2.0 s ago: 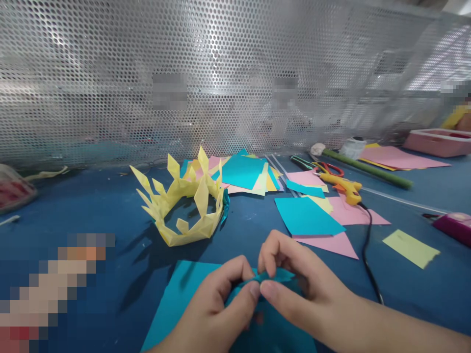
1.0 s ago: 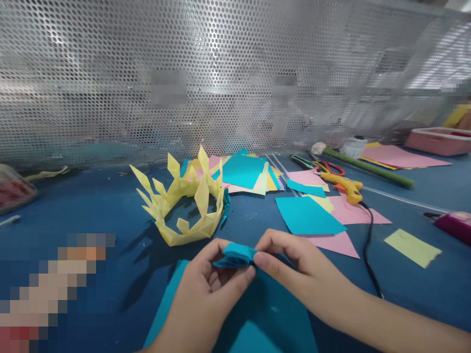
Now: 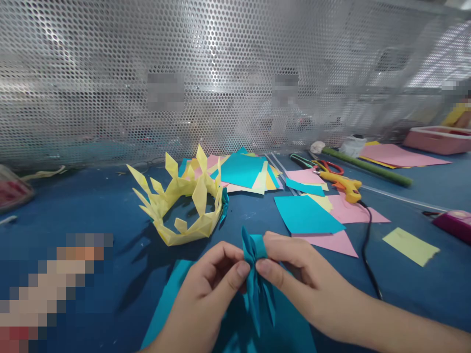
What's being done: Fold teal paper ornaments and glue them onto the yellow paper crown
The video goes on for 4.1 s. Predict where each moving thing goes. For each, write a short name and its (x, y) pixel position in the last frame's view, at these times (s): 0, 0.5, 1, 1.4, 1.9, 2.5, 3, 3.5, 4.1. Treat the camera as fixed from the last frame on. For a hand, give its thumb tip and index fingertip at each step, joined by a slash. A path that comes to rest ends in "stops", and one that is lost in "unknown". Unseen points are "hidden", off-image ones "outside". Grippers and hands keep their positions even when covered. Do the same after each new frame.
folded teal paper ornament: (255, 269) (249, 264) (253, 270) (251, 267) (251, 266) (255, 268) (243, 262) (236, 252) (230, 246)
yellow hot glue gun: (344, 184) (344, 184) (344, 184) (344, 184) (344, 184) (344, 184) (347, 173) (348, 168) (317, 164)
left hand: (252, 258)/(244, 269) (246, 250)/(242, 265) (255, 257)/(241, 271) (254, 256)/(242, 265) (254, 251)/(239, 246) (259, 260)/(248, 277) (248, 247)/(233, 268) (237, 237)/(231, 258) (225, 237)/(231, 251)
right hand: (253, 257)/(287, 285) (252, 251)/(262, 263) (251, 273)/(256, 270) (247, 268)/(256, 265) (249, 278)/(263, 266) (256, 261)/(257, 260) unknown

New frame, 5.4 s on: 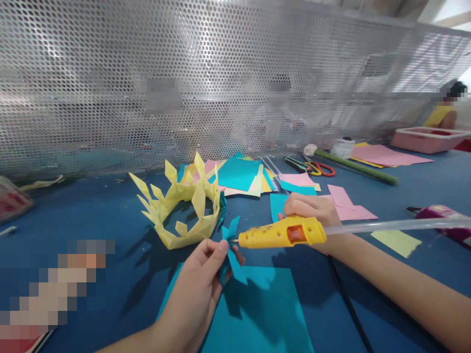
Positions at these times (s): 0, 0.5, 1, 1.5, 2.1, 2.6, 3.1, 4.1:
yellow hot glue gun: (287, 233) (289, 222) (288, 225) (287, 239) (284, 220) (288, 231) (289, 245) (283, 222)
right hand: (278, 217)/(287, 224) (284, 210)/(293, 219) (286, 211)/(293, 220) (281, 214)/(289, 228) (284, 209)/(293, 217) (288, 212)/(292, 223) (283, 217)/(289, 228) (284, 208)/(290, 217)

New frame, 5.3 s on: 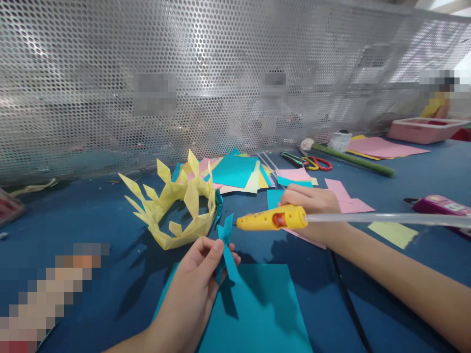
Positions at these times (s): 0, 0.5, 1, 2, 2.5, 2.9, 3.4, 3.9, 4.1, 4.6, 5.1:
folded teal paper ornament: (226, 245) (227, 247) (228, 247) (238, 246) (240, 247) (240, 248) (240, 248) (241, 248) (244, 250) (249, 255) (250, 261)
yellow hot glue gun: (276, 219) (318, 167) (335, 188) (339, 192) stops
left hand: (235, 237)/(223, 252) (233, 236)/(222, 255) (234, 238)/(224, 255) (240, 241)/(226, 262) (241, 243)/(226, 264) (242, 242)/(228, 264) (241, 242)/(227, 264) (244, 243)/(229, 264) (243, 245)/(231, 262) (243, 264)/(240, 267) (237, 271)/(249, 281)
right hand: (281, 206)/(287, 213) (314, 169)/(316, 170) (327, 167)/(326, 158) (244, 240)/(246, 239) (243, 241)/(246, 241) (244, 245)/(245, 242) (242, 252)/(246, 245) (242, 249)/(247, 243) (244, 248)/(251, 246) (245, 252)/(256, 250) (247, 262)/(257, 258)

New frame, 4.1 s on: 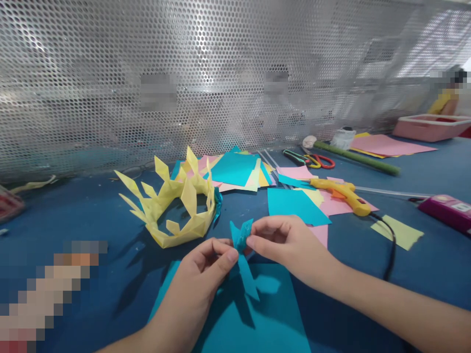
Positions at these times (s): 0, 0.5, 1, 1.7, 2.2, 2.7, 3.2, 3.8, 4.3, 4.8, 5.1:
folded teal paper ornament: (242, 250) (247, 255) (248, 262) (251, 277) (254, 277) (255, 277) (255, 281) (253, 279) (251, 281) (248, 277) (249, 274)
left hand: (241, 246)/(229, 263) (241, 265)/(238, 268) (235, 272)/(246, 284) (236, 278)/(240, 289) (243, 280)/(245, 271) (245, 291)/(242, 287) (248, 288)/(239, 294) (251, 292)/(246, 271) (246, 283)/(243, 292) (243, 277)/(242, 288) (243, 276)/(243, 285)
right hand: (242, 248)/(250, 246) (242, 252)/(255, 251) (245, 264)/(255, 259) (248, 273)/(253, 271) (254, 273)/(251, 278) (257, 279)/(251, 280) (255, 286)/(252, 290) (253, 278)/(251, 278) (255, 285)/(253, 295) (259, 289)/(250, 288) (258, 271)/(251, 285)

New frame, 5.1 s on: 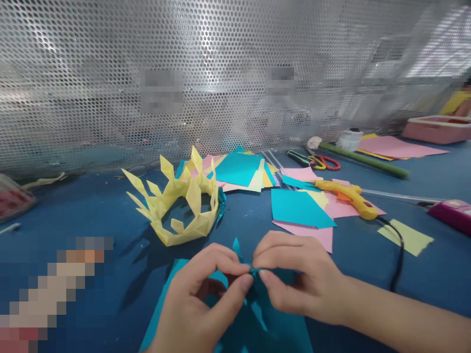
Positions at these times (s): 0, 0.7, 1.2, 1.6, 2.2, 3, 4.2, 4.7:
folded teal paper ornament: (253, 276) (243, 257) (247, 250) (244, 251) (252, 263) (239, 259) (239, 262) (236, 248)
left hand: (247, 276)/(247, 286) (235, 244)/(234, 255) (246, 265)/(246, 261) (244, 256)/(246, 252) (243, 258)/(244, 258) (248, 258)/(240, 262) (250, 261)/(244, 262) (237, 247)/(222, 257)
right hand: (262, 273)/(255, 286) (251, 247)/(263, 260) (251, 258)/(248, 247) (255, 255)/(248, 220) (252, 245)/(247, 220) (246, 265)/(243, 262) (247, 279)/(250, 269) (242, 264)/(248, 251)

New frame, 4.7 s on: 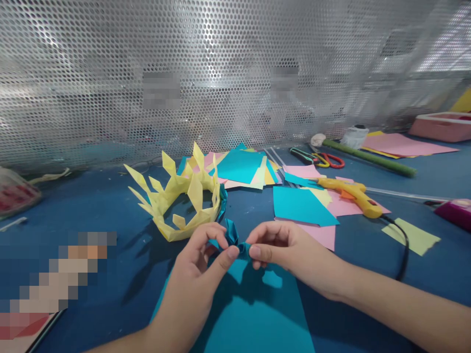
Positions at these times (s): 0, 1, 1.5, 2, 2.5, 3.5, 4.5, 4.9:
folded teal paper ornament: (237, 244) (240, 243) (242, 233) (238, 244) (242, 245) (249, 241) (239, 251) (240, 252)
left hand: (238, 243)/(223, 253) (235, 252)/(243, 257) (239, 257)/(249, 243) (245, 258)/(241, 257) (242, 254)/(244, 261) (240, 262)/(247, 264) (238, 241)/(211, 245) (248, 258)/(239, 253)
right hand: (244, 259)/(249, 247) (242, 261)/(252, 255) (250, 245)/(252, 246) (239, 264)/(247, 265) (251, 256)/(248, 251) (263, 243)/(259, 257) (255, 264)/(250, 274) (259, 256)/(249, 262)

